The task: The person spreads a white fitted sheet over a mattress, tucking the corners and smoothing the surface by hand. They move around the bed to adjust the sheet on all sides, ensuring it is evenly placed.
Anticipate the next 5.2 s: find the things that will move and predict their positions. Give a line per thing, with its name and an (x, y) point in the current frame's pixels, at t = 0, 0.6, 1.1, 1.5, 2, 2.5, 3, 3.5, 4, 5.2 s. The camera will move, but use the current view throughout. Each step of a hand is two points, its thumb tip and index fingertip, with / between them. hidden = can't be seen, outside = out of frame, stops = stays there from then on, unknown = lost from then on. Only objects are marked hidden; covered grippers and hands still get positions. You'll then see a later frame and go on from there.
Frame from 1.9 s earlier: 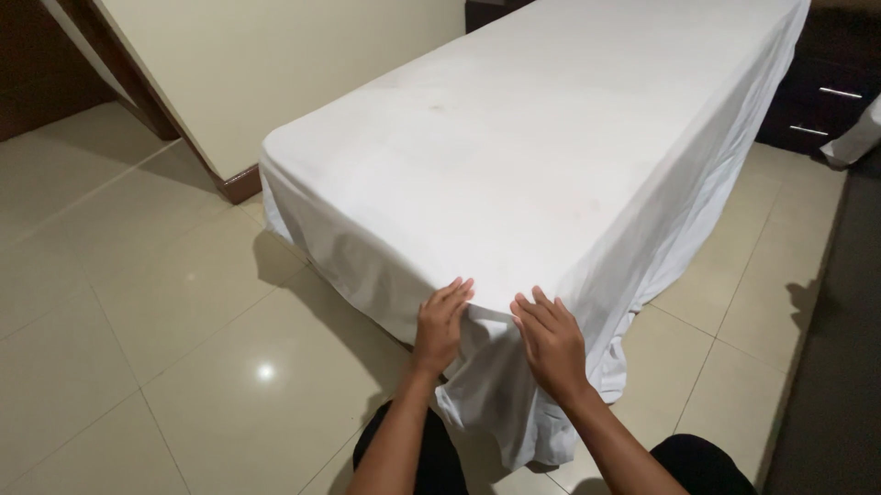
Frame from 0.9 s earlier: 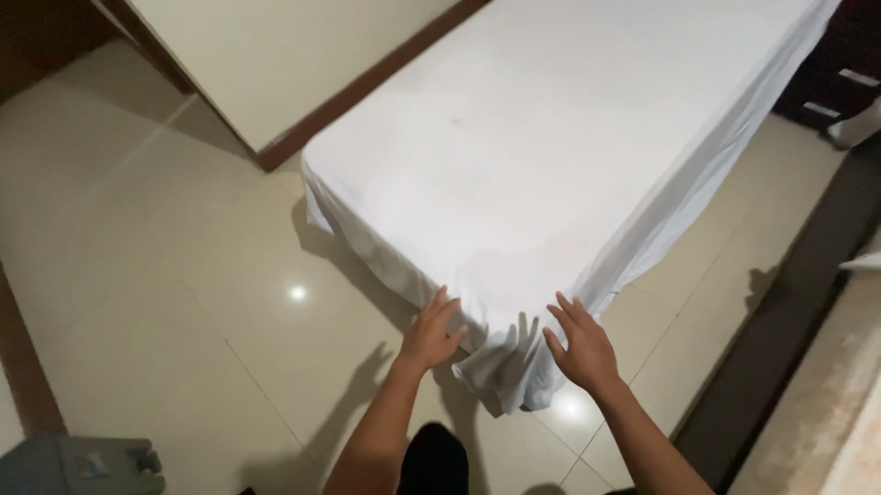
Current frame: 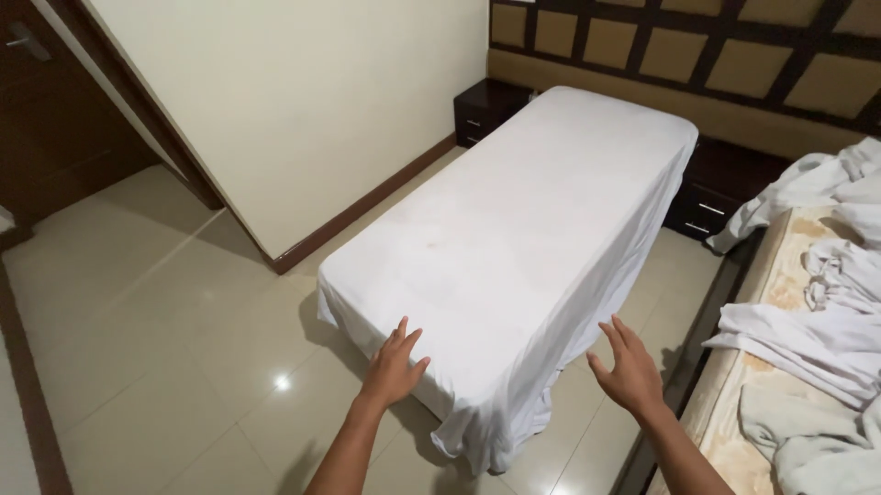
white bed sheet: (530, 234) (530, 234) (530, 234) (530, 234) (530, 234) (530, 234) (530, 234) (530, 234) (445, 209) (428, 215)
left hand: (427, 361)/(419, 330) (374, 312)/(369, 285) (335, 284)/(332, 259) (348, 256)/(343, 235) (346, 213)/(342, 199) (339, 216)/(338, 204) (359, 215)/(360, 206) (374, 233)/(377, 227) (368, 244)/(373, 234) (372, 235)/(379, 228)
right hand: (591, 354)/(605, 321) (523, 313)/(541, 281) (473, 292)/(494, 263) (463, 264)/(477, 238) (458, 242)/(469, 222) (447, 234)/(460, 217) (439, 229)/(453, 216) (424, 239)/(437, 230) (392, 250)/(404, 238) (374, 244)/(389, 236)

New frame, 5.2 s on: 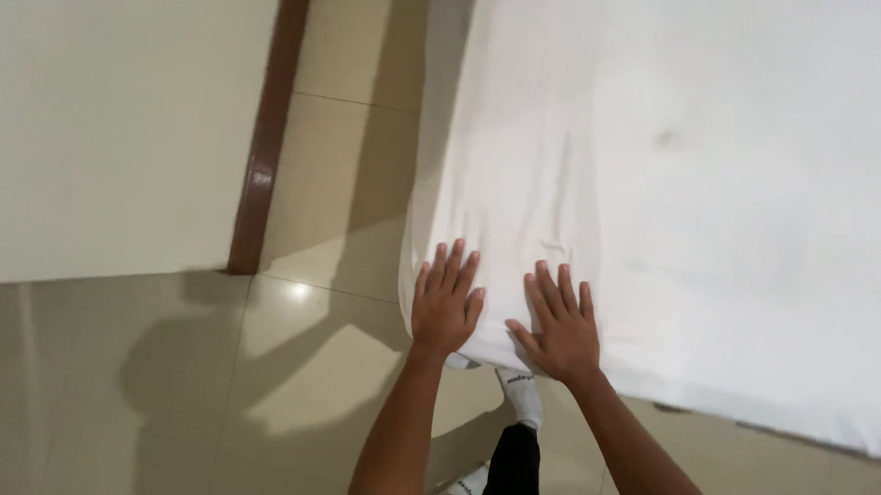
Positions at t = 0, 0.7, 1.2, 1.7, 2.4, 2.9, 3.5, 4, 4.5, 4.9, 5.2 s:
white bed sheet: (654, 186) (634, 204) (626, 209) (634, 218) (684, 181) (722, 122) (728, 118) (739, 100) (759, 94) (747, 95) (748, 94)
left hand: (481, 290)/(476, 253) (477, 289)/(468, 248) (480, 299)/(468, 262) (491, 303)/(479, 263) (512, 357)/(527, 319) (520, 335)/(542, 307) (537, 322)/(545, 306) (538, 322)/(547, 309) (483, 306)/(492, 274) (475, 287)/(502, 282) (468, 308)/(492, 305)
right hand: (514, 321)/(533, 274) (504, 318)/(513, 278) (508, 324)/(515, 282) (514, 331)/(527, 288) (539, 328)/(559, 299) (529, 328)/(548, 303) (554, 328)/(552, 312) (558, 329)/(553, 315) (566, 335)/(564, 318) (551, 333)/(566, 320) (550, 328)/(568, 311)

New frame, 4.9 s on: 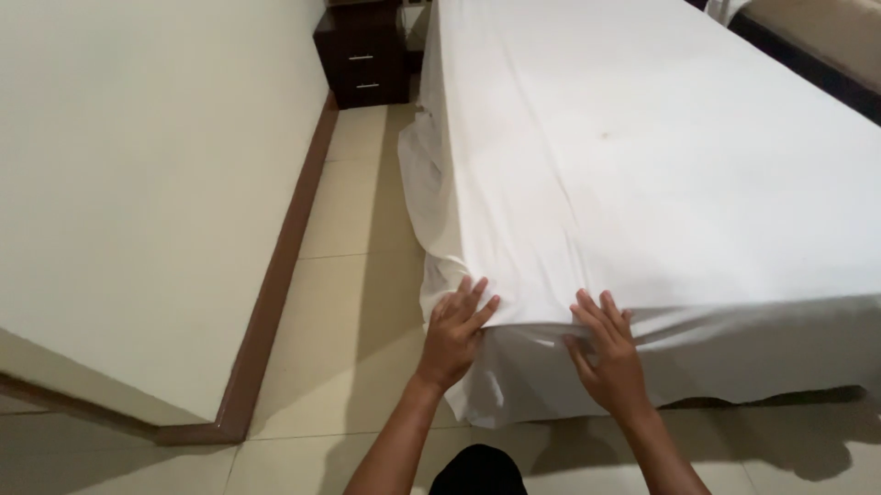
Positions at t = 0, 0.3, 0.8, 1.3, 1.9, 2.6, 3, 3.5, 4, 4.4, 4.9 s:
white bed sheet: (619, 179) (621, 178) (636, 181) (630, 187) (628, 187) (646, 178) (646, 181) (626, 187) (627, 189) (624, 197) (622, 200)
left hand: (478, 326)/(497, 299) (478, 342)/(498, 323) (530, 354)/(531, 318) (540, 323)/(560, 302) (545, 320)/(552, 305) (530, 337)/(536, 294) (493, 324)/(487, 273) (487, 322)/(492, 307) (480, 339)/(467, 288) (469, 331)/(476, 291) (467, 317)/(475, 297)
right hand: (569, 336)/(572, 310) (568, 341)/(570, 303) (561, 349)/(572, 301) (578, 344)/(586, 300) (617, 324)/(609, 303) (620, 332)/(611, 312) (592, 327)/(597, 305) (541, 335)/(557, 292) (548, 334)/(556, 299) (559, 323)/(553, 304) (564, 321)/(558, 308)

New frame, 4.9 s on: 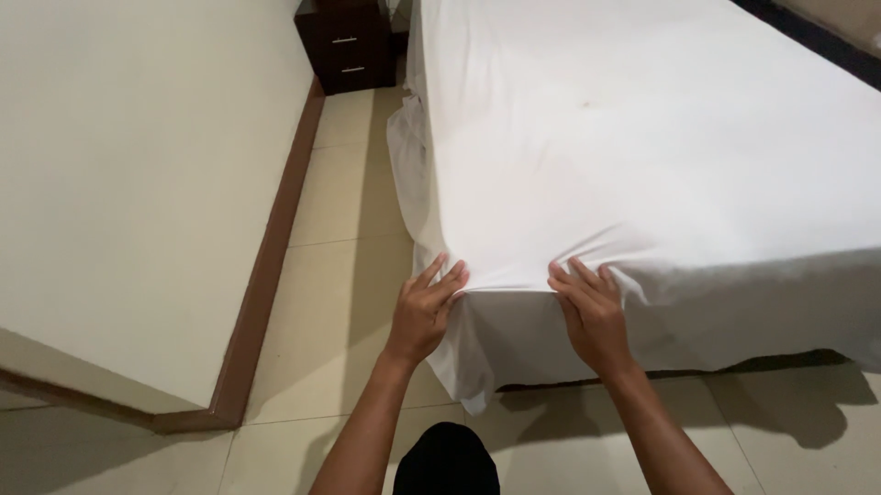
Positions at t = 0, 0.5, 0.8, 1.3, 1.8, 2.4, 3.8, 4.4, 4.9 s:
white bed sheet: (613, 165) (628, 143) (625, 144) (631, 146) (631, 146) (642, 134) (622, 143) (640, 149) (627, 151)
left hand: (460, 294)/(468, 273) (496, 304)/(493, 266) (569, 315)/(585, 258) (567, 291)/(585, 270) (574, 282)/(582, 268) (586, 302)/(586, 260) (568, 285)/(590, 260) (505, 290)/(500, 240) (491, 267)/(500, 250)
right hand: (558, 292)/(552, 280) (561, 305)/(544, 280) (592, 297)/(594, 255) (604, 297)/(612, 250) (621, 284)/(609, 265) (621, 290)/(610, 269) (656, 279)/(646, 257) (633, 295)/(644, 255) (554, 289)/(564, 246)

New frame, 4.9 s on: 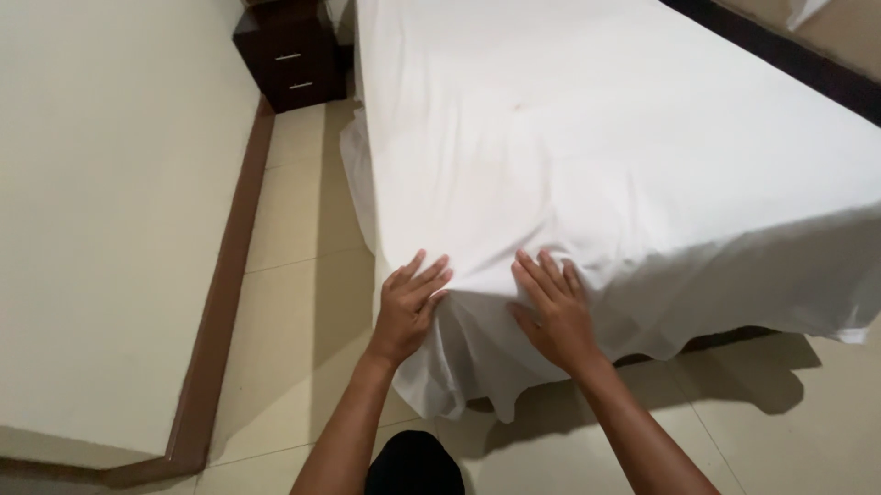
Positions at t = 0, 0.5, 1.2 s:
left hand: (445, 292)/(453, 273) (435, 319)/(428, 280) (396, 312)/(401, 284)

